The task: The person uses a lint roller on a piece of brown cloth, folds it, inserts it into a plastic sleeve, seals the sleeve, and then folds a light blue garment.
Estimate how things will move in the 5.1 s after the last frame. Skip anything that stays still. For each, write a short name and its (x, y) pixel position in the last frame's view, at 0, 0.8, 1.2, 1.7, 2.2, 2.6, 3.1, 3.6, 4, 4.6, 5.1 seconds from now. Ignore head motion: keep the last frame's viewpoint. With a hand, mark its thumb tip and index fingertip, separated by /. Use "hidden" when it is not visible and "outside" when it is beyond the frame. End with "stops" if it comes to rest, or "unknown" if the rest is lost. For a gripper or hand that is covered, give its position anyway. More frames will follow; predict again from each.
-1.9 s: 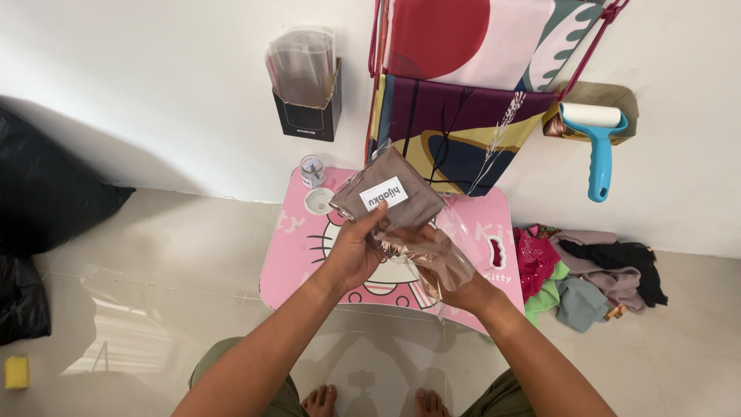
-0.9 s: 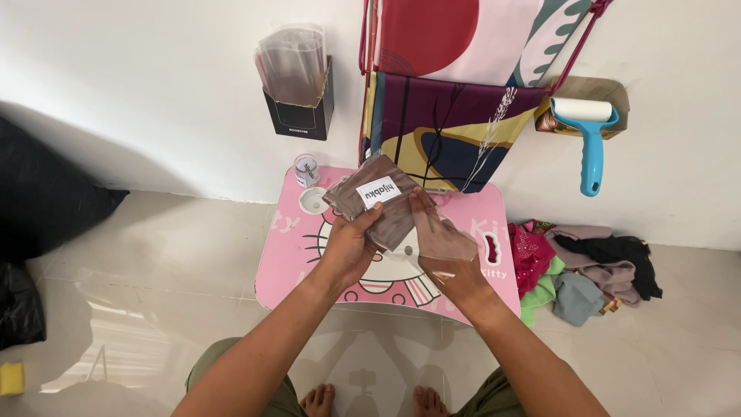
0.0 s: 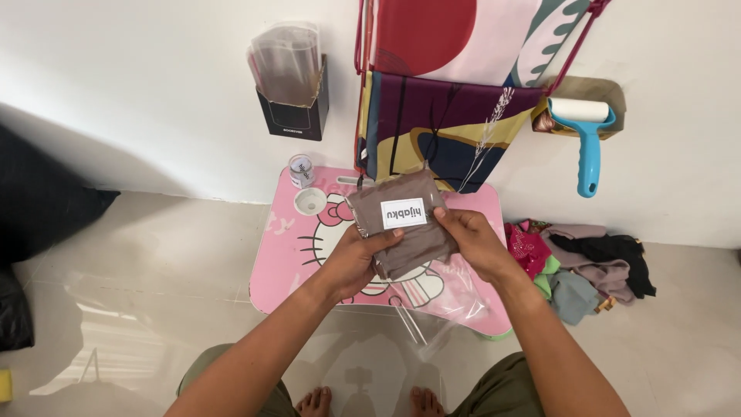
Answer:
left hand: (401, 233)/(401, 219) (400, 240)/(402, 230) (403, 247)/(402, 232) (384, 213)/(388, 223) (380, 219)/(372, 191) (373, 206)/(380, 199) (363, 200)/(374, 198) (368, 204)/(378, 204) (377, 207)/(389, 209) (369, 205)/(378, 204) (362, 195)/(369, 192)
right hand: (441, 208)/(432, 227) (447, 199)/(444, 213) (446, 202)/(448, 222) (447, 247)/(455, 179) (461, 215)/(453, 225) (452, 212)/(449, 211) (461, 207)/(468, 203) (469, 204)/(487, 197) (480, 198)/(482, 201) (492, 195)/(497, 193) (445, 214)/(448, 192)

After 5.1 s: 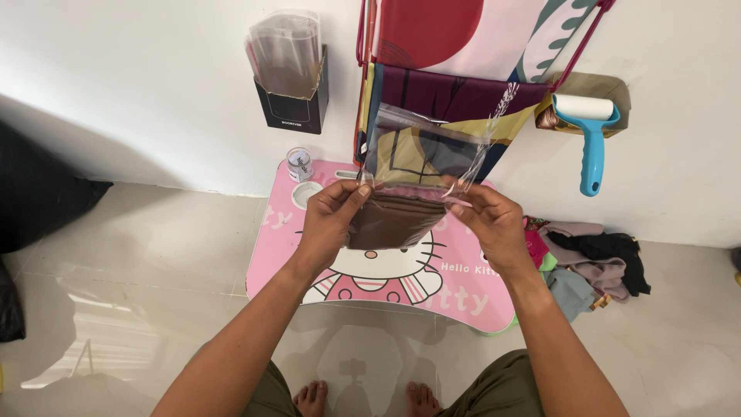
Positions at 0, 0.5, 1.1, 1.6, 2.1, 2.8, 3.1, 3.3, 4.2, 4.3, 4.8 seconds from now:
brown cloth in clear plastic sleeve: (401, 212) (409, 214) (386, 232) (376, 296) (391, 273) (421, 233) (398, 228) (390, 231) (394, 232) stops
left hand: (367, 188)/(374, 185) (376, 190)/(386, 184) (362, 184)/(376, 189) (418, 240)/(427, 261) (394, 225)/(410, 242) (370, 183)/(376, 177) (367, 185)/(367, 178) (367, 190)/(369, 185) (375, 234)/(373, 216) (371, 232)/(371, 220) (369, 217)/(365, 216)
right hand: (450, 208)/(454, 186) (462, 202)/(471, 201) (450, 254)/(430, 239) (422, 235)/(425, 238) (439, 214)/(449, 211) (456, 198)/(466, 193) (437, 213)/(443, 206) (432, 221)/(436, 214) (425, 235)/(426, 225) (424, 234)/(424, 223) (426, 224)/(425, 221)

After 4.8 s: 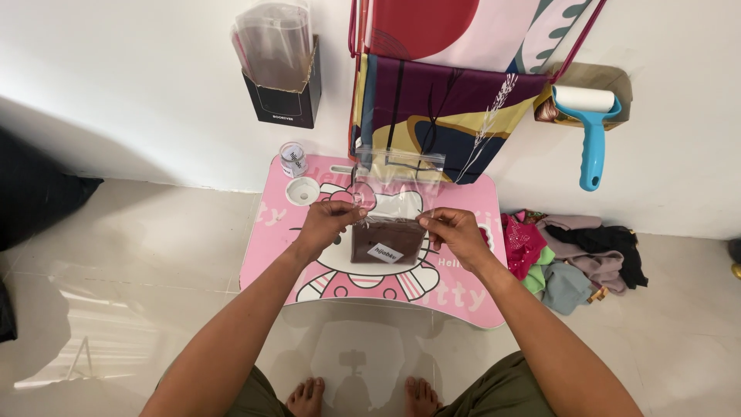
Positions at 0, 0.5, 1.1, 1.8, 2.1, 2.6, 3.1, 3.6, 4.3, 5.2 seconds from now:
left hand: (364, 215)/(360, 215) (365, 215)/(360, 211) (364, 213)/(361, 206) (360, 214)/(360, 206) (358, 215)/(353, 203) (357, 222)/(354, 215) (361, 226)/(354, 223) (378, 252)/(371, 233) (371, 216)/(365, 232) (385, 241)/(376, 215)
right hand: (421, 222)/(421, 219) (424, 221)/(425, 218) (428, 220)/(429, 219) (431, 221)/(432, 217) (429, 221)/(435, 212) (429, 227)/(424, 223) (418, 249)/(420, 231) (420, 245)/(424, 234) (405, 232)/(422, 218) (395, 239)/(404, 213)

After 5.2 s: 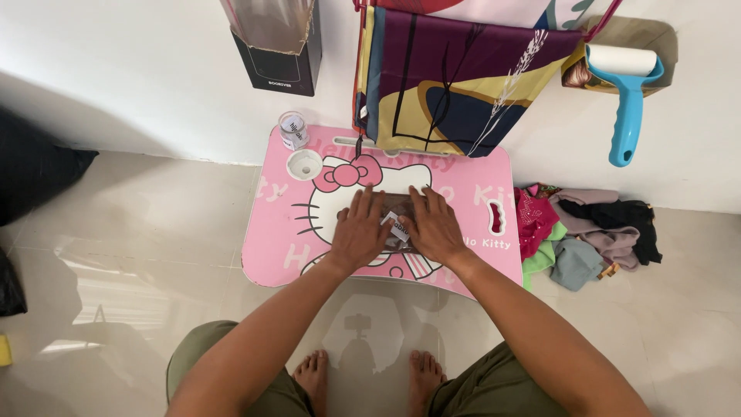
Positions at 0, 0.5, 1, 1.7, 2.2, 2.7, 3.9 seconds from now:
left hand: (391, 220)/(381, 192) (391, 223)/(390, 200) (390, 225)/(391, 201) (389, 226)/(390, 200) (390, 226)/(389, 200) (390, 227)/(390, 201) (400, 240)/(399, 212)

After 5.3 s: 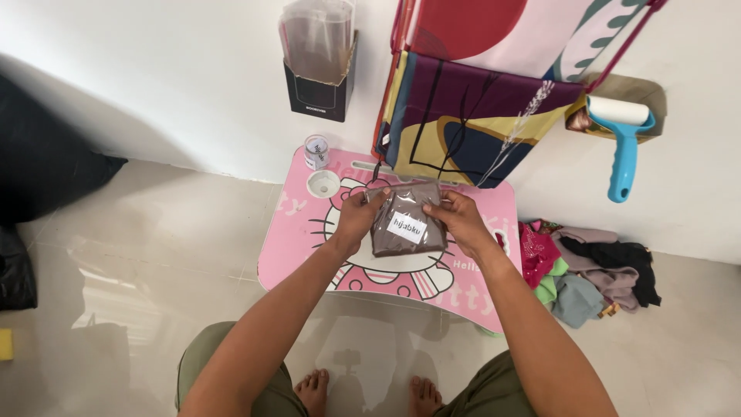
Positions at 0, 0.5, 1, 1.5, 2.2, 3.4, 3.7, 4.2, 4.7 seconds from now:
brown cloth in clear plastic sleeve: (408, 219) (419, 219) (631, 320) outside outside hidden hidden hidden hidden
light blue-grey garment: (578, 300) (578, 300) (578, 300) (578, 300) (578, 300) (488, 262) (415, 302) (389, 277) (381, 284)
left hand: (391, 192)/(383, 198) (411, 207)/(395, 204) (617, 311)/(586, 244) outside (436, 294)/(430, 265) (468, 262)/(514, 218) (406, 268)/(385, 286) (375, 216)/(370, 233) (365, 243)/(354, 243)
right hand: (424, 207)/(429, 199) (442, 210)/(451, 204) (682, 344)/(699, 330) outside (563, 323)/(567, 318) (575, 243)/(576, 233) (489, 201)/(489, 190) (482, 194)/(498, 181) (431, 210)/(439, 212)

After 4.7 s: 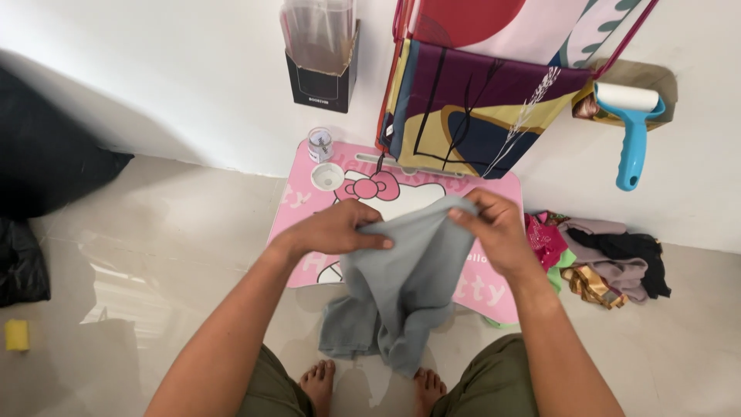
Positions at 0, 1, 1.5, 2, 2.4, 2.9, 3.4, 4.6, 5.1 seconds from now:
light blue-grey garment: (396, 284) (398, 281) (410, 286) (411, 286) (410, 288) (407, 287) (396, 291) (400, 291) (441, 269)
left hand: (384, 245)/(373, 245) (395, 227)/(404, 220) (415, 239)/(418, 221) (416, 233)/(422, 222) (425, 240)/(431, 220) (418, 222)/(422, 216) (425, 226)/(429, 221) (428, 222)/(429, 226) (437, 260)/(431, 265)
right hand: (449, 213)/(457, 215) (413, 230)/(410, 209) (446, 220)/(452, 208) (445, 219)/(444, 211) (448, 210)/(443, 206) (432, 234)/(435, 214) (440, 229)/(450, 221) (443, 223)/(450, 214) (505, 159)/(519, 150)

